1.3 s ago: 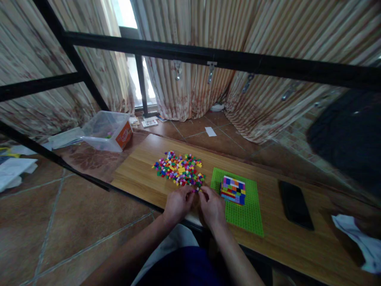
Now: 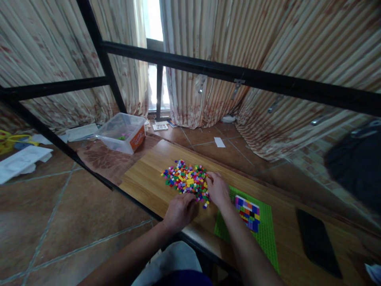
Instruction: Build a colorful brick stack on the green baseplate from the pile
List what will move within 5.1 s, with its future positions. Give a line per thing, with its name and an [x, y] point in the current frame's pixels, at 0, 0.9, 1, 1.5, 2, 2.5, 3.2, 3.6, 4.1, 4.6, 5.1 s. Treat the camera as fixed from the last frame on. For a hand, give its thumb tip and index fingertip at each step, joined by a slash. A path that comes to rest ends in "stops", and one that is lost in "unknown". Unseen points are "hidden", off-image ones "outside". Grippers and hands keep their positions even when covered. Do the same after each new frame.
small light green brick: hidden [195, 196] [195, 197] [195, 198] [195, 202] [205, 204] [250, 228] [249, 215] stops
left hand: [194, 203]/[198, 203] [193, 199]/[195, 194] [193, 199]/[195, 198] [195, 202]/[195, 203] [195, 205]/[194, 206] [196, 204]/[197, 205] [194, 200]/[197, 201] stops
right hand: [208, 179]/[204, 175] [198, 196]/[193, 195] [196, 197]/[193, 195] [195, 200]/[192, 200] [198, 202]/[194, 203] [206, 207]/[205, 206] [251, 229]/[249, 224] [252, 221]/[247, 216] [250, 219]/[243, 215] stops

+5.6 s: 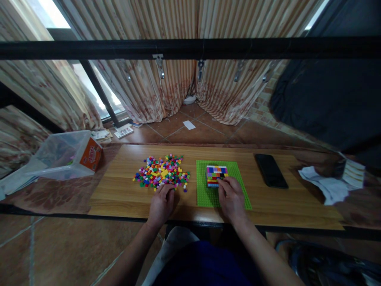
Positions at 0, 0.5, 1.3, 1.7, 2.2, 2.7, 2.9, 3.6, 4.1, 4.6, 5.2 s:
small lime green brick: hidden hidden hidden hidden [187, 180] [186, 185] [188, 188] [211, 189] [222, 185] [219, 182] [220, 182]
right hand: [221, 185]/[215, 180] [209, 202]/[202, 197] [189, 180]/[185, 178] [189, 180]/[185, 178] [188, 182]/[187, 180] [189, 185]/[185, 185] [190, 188]/[186, 187] [212, 192]/[211, 190] [223, 187]/[223, 186] [222, 184]/[220, 182] [225, 188]/[220, 181]

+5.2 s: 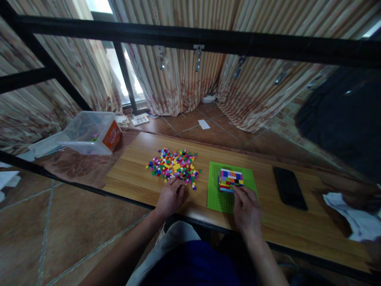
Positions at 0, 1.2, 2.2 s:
right hand: [237, 194]/[232, 186] [239, 198]/[241, 184] [194, 187]/[188, 187]

